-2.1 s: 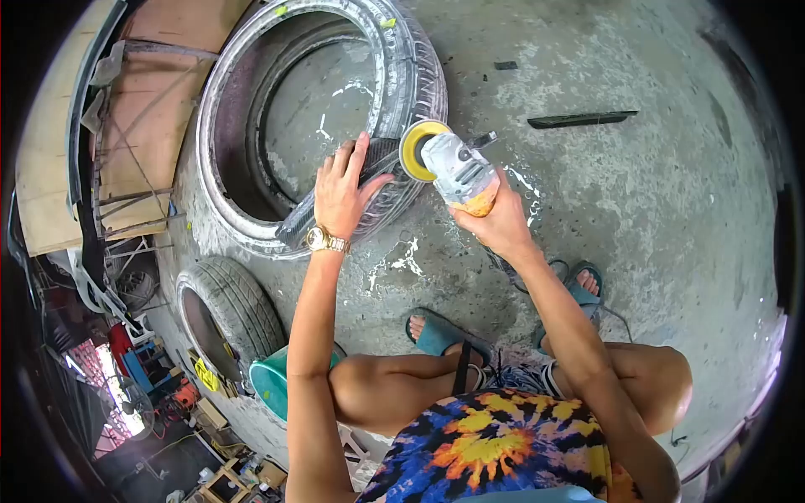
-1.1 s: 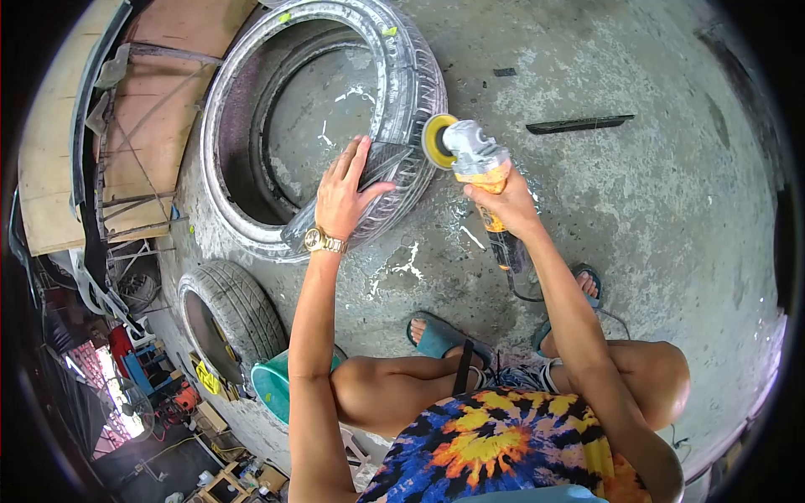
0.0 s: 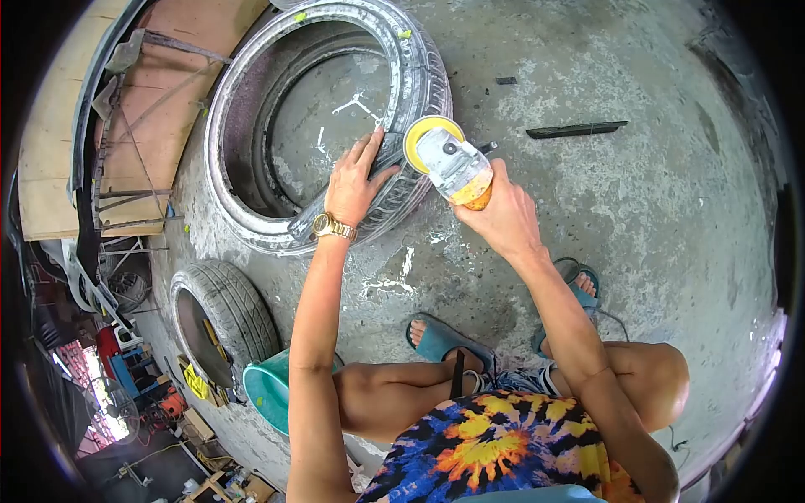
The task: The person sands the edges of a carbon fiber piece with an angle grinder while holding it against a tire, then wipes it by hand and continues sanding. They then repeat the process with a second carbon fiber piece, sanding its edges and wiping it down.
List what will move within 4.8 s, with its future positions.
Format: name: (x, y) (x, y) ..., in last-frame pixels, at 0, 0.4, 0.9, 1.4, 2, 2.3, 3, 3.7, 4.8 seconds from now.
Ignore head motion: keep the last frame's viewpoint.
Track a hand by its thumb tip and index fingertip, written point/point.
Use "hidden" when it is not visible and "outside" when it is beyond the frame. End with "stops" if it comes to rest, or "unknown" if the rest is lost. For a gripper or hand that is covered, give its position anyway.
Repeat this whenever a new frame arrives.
orange angle grinder with yellow disc: (468, 186) (508, 179) (506, 183) (501, 181) (512, 189) (508, 182) (504, 197) (504, 197) (473, 200)
long black carbon fiber piece: (352, 184) (350, 176) (315, 181) (346, 168) (330, 170) (316, 177) (332, 219) (359, 179) (357, 179)
left hand: (396, 168)/(380, 127) (390, 164)/(374, 124) (283, 156)/(255, 172) (340, 179)/(350, 158) (324, 172)/(318, 173) (315, 173)/(308, 170) (379, 212)/(365, 171) (380, 193)/(378, 160) (378, 188)/(376, 167)
right hand: (456, 201)/(486, 175) (488, 178)/(503, 157) (483, 181)/(493, 162) (481, 185)/(492, 163) (491, 184)/(501, 164) (485, 180)/(493, 160) (483, 192)/(489, 181) (483, 201)/(492, 183) (452, 221)/(467, 185)

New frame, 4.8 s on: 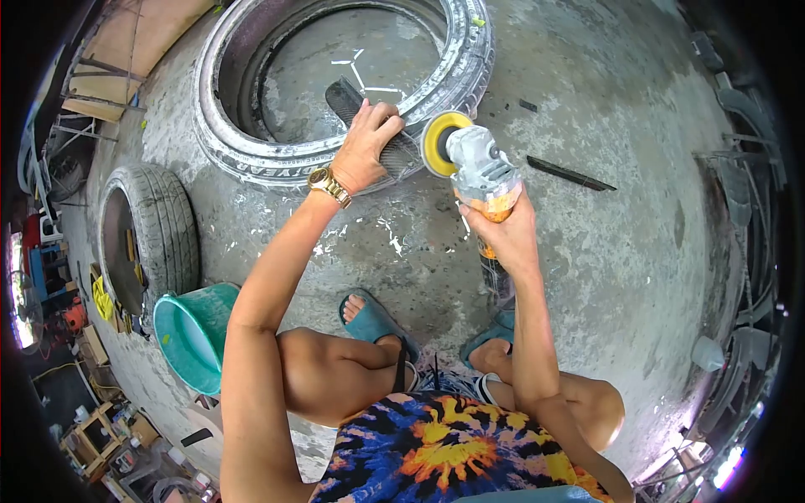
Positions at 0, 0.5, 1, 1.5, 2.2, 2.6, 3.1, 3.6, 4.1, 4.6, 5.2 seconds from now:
orange angle grinder with yellow disc: (491, 199) (491, 197) (501, 194) (504, 196) (507, 245) (487, 253) (494, 245) (513, 226) (489, 250) (492, 254) (499, 260)
left hand: (388, 148)/(401, 126) (387, 147)/(399, 124) (388, 149)/(402, 129) (382, 150)/(402, 132) (388, 145)/(413, 130) (395, 142)/(416, 128) (400, 143)/(417, 127) (401, 143)/(418, 126) (399, 145)/(414, 124) (406, 164)/(406, 101) (405, 157)/(407, 107)
right hand: (464, 210)/(488, 182) (464, 208)/(489, 180) (474, 206)/(497, 175) (480, 206)/(496, 176) (508, 226)/(487, 229) (486, 232)/(466, 240) (491, 222)/(475, 228) (501, 205)/(492, 209) (475, 240)/(476, 233) (480, 239)/(480, 233) (498, 246)/(482, 241)

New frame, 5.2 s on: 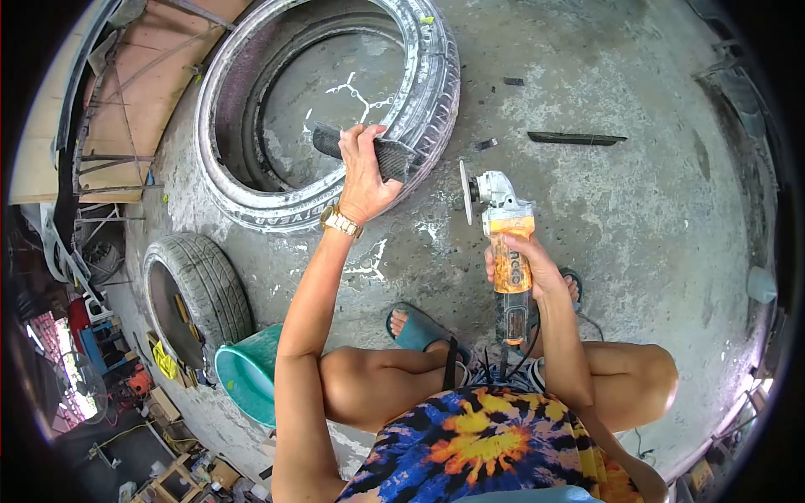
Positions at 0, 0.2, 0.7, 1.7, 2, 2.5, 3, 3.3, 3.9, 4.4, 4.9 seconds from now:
orange angle grinder with yellow disc: (511, 249) (511, 251) (521, 250) (509, 221) (466, 197) (440, 194) (447, 185) (463, 181) (485, 178) (480, 198) (486, 217)
long black carbon fiber piece: (366, 151) (361, 152) (359, 160) (348, 226) (344, 232) (338, 233) (334, 231) (332, 227) (307, 212) (322, 237) (368, 245)
left hand: (396, 175)/(382, 129) (396, 175)/(383, 131) (380, 185)/(371, 115) (385, 207)/(351, 204) (382, 204)/(354, 204) (383, 204)/(355, 199) (380, 203)/(354, 199) (379, 202)/(356, 197) (355, 190)/(348, 182) (357, 201)/(350, 195) (388, 212)/(368, 194)
right hand: (505, 237)/(492, 234) (505, 239)/(493, 235) (514, 233)/(501, 228) (489, 227)/(500, 202) (451, 214)/(477, 184) (428, 215)/(456, 185) (433, 210)/(455, 178) (451, 204)/(473, 169) (468, 199)/(485, 164) (461, 219)/(486, 187) (464, 232)/(490, 205)

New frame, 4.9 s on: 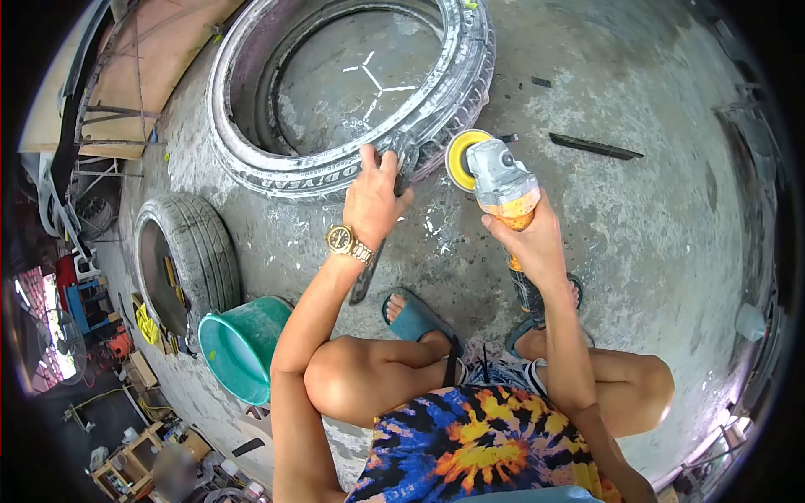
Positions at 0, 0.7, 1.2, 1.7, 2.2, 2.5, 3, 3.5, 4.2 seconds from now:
orange angle grinder with yellow disc: (512, 206) (481, 206) (481, 204) (483, 202) (483, 195) (517, 180) (516, 192) (517, 192) (473, 185)
long black carbon fiber piece: (382, 220) (378, 223) (377, 224) (376, 224) (375, 224) (376, 221) (382, 195) (375, 191) (390, 217)
left hand: (408, 189)/(390, 167) (402, 194)/(390, 163) (403, 195)/(393, 162) (401, 194)/(391, 163) (400, 195)/(392, 164) (401, 192)/(391, 163) (413, 161)/(379, 143) (383, 193)/(384, 124) (400, 209)/(359, 151)
right hand: (489, 218)/(516, 195) (462, 221)/(497, 196) (462, 218)/(497, 196) (464, 216)/(498, 195) (463, 209)/(495, 185) (490, 192)/(519, 168) (495, 202)/(517, 177) (495, 201)/(518, 176) (459, 201)/(489, 183)

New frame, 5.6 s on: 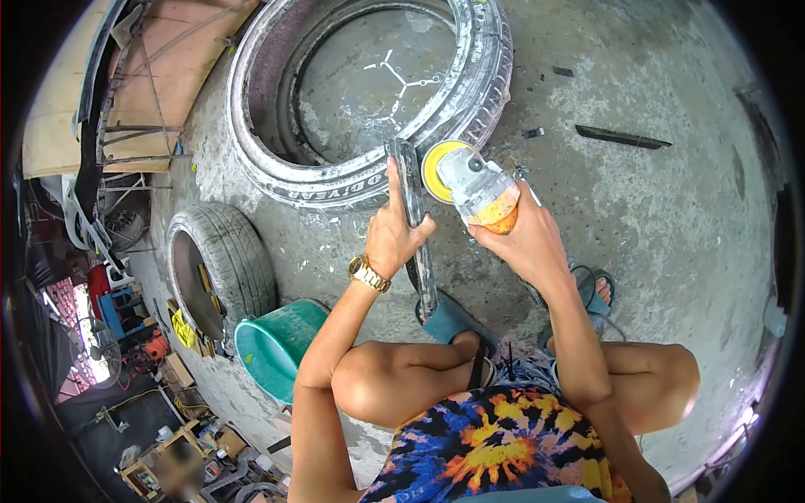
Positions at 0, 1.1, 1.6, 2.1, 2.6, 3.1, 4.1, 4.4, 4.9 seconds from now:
orange angle grinder with yellow disc: (491, 206) (480, 189) (485, 184) (480, 153) (467, 155) (463, 151) (457, 156) (460, 156) (457, 173)
long black carbon fiber piece: (414, 225) (413, 225) (411, 227) (397, 230) (378, 235) stops
left hand: (424, 217)/(381, 160) (423, 219)/(383, 160) (422, 221)/(383, 160) (408, 229)/(382, 158) (395, 230)/(382, 155) (390, 229)/(382, 154) (394, 231)/(382, 155) (394, 231)/(381, 156) (389, 227)/(380, 158)
right hand: (475, 224)/(506, 197) (466, 208)/(498, 180) (468, 203)/(501, 177) (467, 175)/(500, 143) (459, 179)/(489, 141) (456, 174)/(487, 138) (447, 184)/(478, 149) (449, 184)/(480, 151) (449, 202)/(475, 163)

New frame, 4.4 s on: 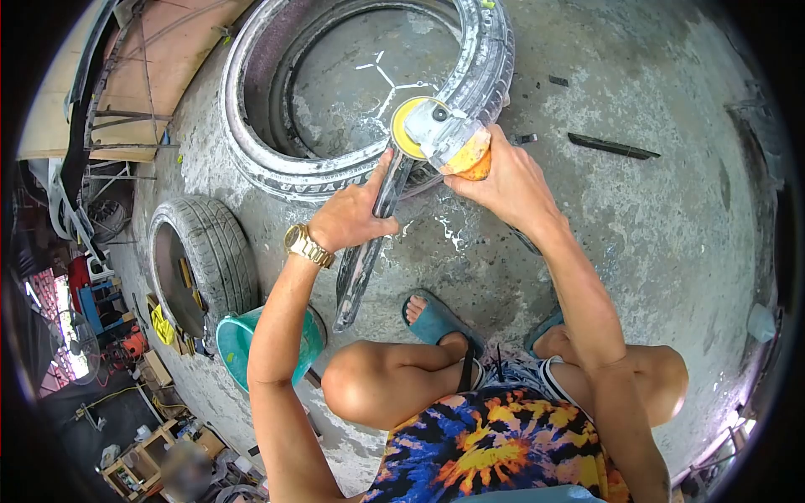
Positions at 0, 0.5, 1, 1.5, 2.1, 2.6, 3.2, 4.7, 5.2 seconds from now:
orange angle grinder with yellow disc: (464, 153) (460, 170) (474, 155) (460, 166) (525, 177) (564, 199) (570, 200) (538, 229) (539, 230)
long black carbon fiber piece: (372, 231) (369, 232) (371, 232) (370, 232) (383, 223) (384, 242) (372, 267) (399, 160) (398, 159)
left hand: (392, 226)/(382, 151) (386, 223)/(380, 152) (388, 224)/(383, 147) (391, 225)/(380, 156) (399, 226)/(384, 149) (386, 246)/(404, 175) (350, 257)/(409, 177) (437, 162)/(442, 119) (432, 162)/(432, 115)
right hand: (453, 181)/(483, 150) (452, 198)/(478, 162) (463, 184)/(487, 147) (449, 193)/(478, 158) (502, 164)/(506, 146) (559, 172)/(551, 166) (567, 174)/(554, 167) (537, 203)/(517, 211) (535, 204)/(520, 211)

